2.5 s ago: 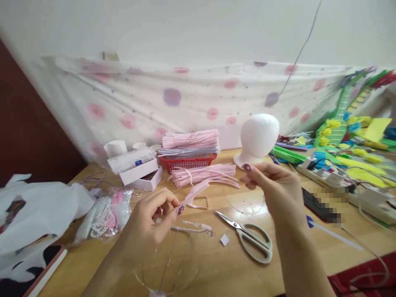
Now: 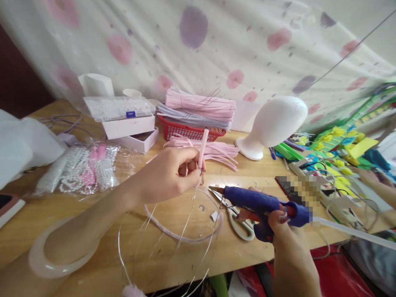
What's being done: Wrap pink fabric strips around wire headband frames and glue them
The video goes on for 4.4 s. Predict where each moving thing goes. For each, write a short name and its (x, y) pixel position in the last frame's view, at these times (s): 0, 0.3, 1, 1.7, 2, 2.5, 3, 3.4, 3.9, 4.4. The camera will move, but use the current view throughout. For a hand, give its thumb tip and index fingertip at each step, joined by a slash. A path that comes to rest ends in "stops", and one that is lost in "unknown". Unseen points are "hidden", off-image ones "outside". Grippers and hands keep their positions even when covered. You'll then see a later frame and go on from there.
wire headband frame with pink fabric trim: (170, 243) (171, 247) (171, 252) (171, 252) (171, 252) (172, 253) (172, 254) (173, 251) (176, 251) (177, 249)
blue hot glue gun: (260, 206) (262, 206) (268, 210) (279, 221) (282, 223) (285, 231) (287, 238) (284, 240) (281, 241) (281, 239)
left hand: (199, 174)/(202, 176) (201, 177)/(203, 181) (203, 180)/(207, 186) (205, 182)/(203, 189) (207, 181)/(206, 188) (204, 181)/(209, 185) (204, 181)/(208, 185) (203, 180)/(207, 185) (204, 181)/(204, 183) (205, 181)/(203, 182)
right hand: (258, 201)/(239, 212) (265, 201)/(248, 225) (271, 210)/(257, 229) (286, 227)/(267, 232) (290, 232)/(268, 231) (292, 237)/(263, 224) (291, 247)/(272, 251) (295, 253)/(273, 256) (291, 252)/(262, 223) (288, 252)/(264, 222)

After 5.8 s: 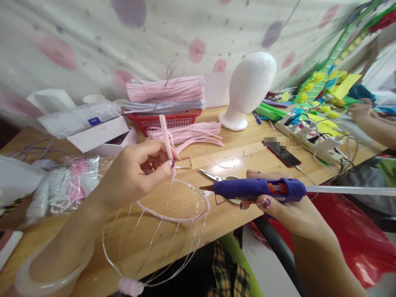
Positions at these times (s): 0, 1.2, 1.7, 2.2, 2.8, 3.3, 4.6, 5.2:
wire headband frame with pink fabric trim: (155, 229) (154, 225) (153, 226) (153, 241) (165, 200) (168, 200) stops
blue hot glue gun: (258, 191) (262, 156) (277, 168) hidden hidden (275, 171) stops
left hand: (170, 165)/(175, 162) (172, 165)/(175, 164) (172, 165)/(174, 164) (182, 171)/(190, 170) (174, 174)/(170, 173) (159, 154)/(152, 161) stops
right hand: (252, 200)/(242, 200) (251, 146)/(248, 160) (267, 158)/(263, 169) (233, 183)/(220, 172) (223, 165)/(215, 167) (216, 156)/(212, 159) (204, 156)/(199, 161) (201, 168)/(197, 166)

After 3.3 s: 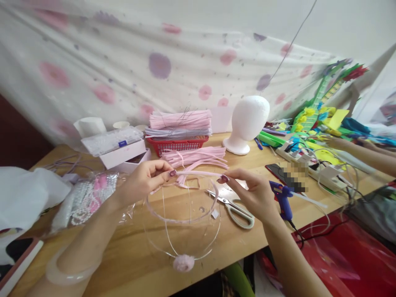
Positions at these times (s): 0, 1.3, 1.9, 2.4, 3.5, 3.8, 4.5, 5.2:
wire headband frame with pink fabric trim: (183, 216) (181, 213) (181, 214) (182, 213) (178, 245) (179, 250) stops
left hand: (178, 174)/(171, 180) (176, 173)/(168, 178) (178, 174)/(169, 178) (177, 174)/(170, 177) (177, 225)/(177, 212) (172, 225)/(174, 219) (165, 225)/(173, 227) (166, 230)/(168, 222)
right hand: (224, 178)/(221, 181) (213, 178)/(209, 182) (210, 189)/(206, 186) (209, 189)/(208, 184) (211, 215)/(212, 213) (209, 219)/(211, 216) stops

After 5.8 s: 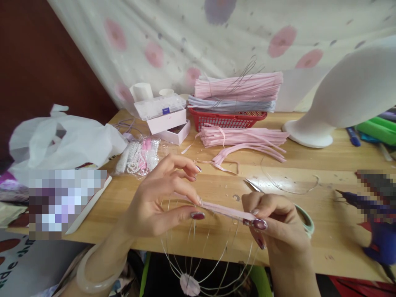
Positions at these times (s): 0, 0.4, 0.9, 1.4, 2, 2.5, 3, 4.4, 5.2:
wire headband frame with pink fabric trim: (209, 239) (208, 232) (216, 230) (215, 244) (212, 238) (210, 193) (225, 214) (242, 240) (227, 244)
left hand: (202, 208)/(197, 206) (189, 202)/(192, 188) (194, 183)/(195, 184) (192, 182)/(194, 177) (186, 180)/(197, 172) (185, 167)/(184, 164) (191, 176)/(192, 172) (182, 188)/(195, 187) (183, 187)/(193, 179)
right hand: (258, 223)/(259, 218) (255, 212)/(260, 208) (254, 191)/(260, 191) (249, 188)/(258, 191) (242, 183)/(239, 181) (251, 182)/(241, 178) (248, 184)/(247, 183) (254, 188)/(262, 191) (252, 190)/(260, 198)

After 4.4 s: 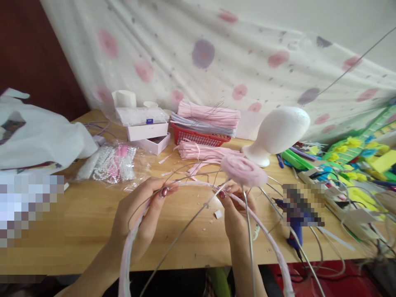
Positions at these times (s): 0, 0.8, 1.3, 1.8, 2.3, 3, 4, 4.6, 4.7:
wire headband frame with pink fabric trim: (210, 231) (199, 238) (186, 166) (183, 177) (189, 191) (187, 190) (208, 211) (210, 216) (210, 218)
left hand: (165, 188)/(176, 187) (165, 188)/(174, 182) (164, 189)/(164, 165) (163, 197)/(163, 180) (159, 206)/(167, 191) (157, 208)/(163, 194) (160, 219)/(172, 199) (163, 217)/(176, 204) (163, 218)/(178, 205)
right hand: (221, 191)/(225, 194) (219, 193)/(224, 199) (207, 191)/(205, 191) (202, 197)/(203, 191) (207, 203)/(207, 200) (226, 215)/(220, 213) (196, 208)/(189, 205) (193, 208)/(186, 206) (193, 209)/(185, 206)

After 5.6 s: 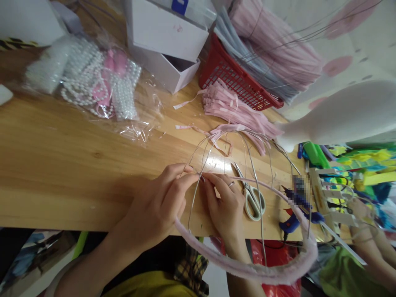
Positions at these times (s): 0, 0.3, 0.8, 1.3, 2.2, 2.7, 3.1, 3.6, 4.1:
wire headband frame with pink fabric trim: (244, 205) (244, 203) (243, 199) (243, 197) (243, 194) stops
small white square patch: hidden hidden hidden hidden (191, 179) (194, 179) (198, 178) (202, 175) (196, 179)
left hand: (174, 188)/(199, 177) (173, 186)/(196, 174) (170, 186)/(192, 172) stops
right hand: (209, 180)/(199, 177) (206, 181)/(196, 178) (202, 188)/(193, 182) (192, 193)/(183, 187) (198, 188)/(194, 185) (201, 185)/(196, 182) (208, 186)/(202, 182) (212, 181)/(207, 178) (203, 184)/(199, 183)

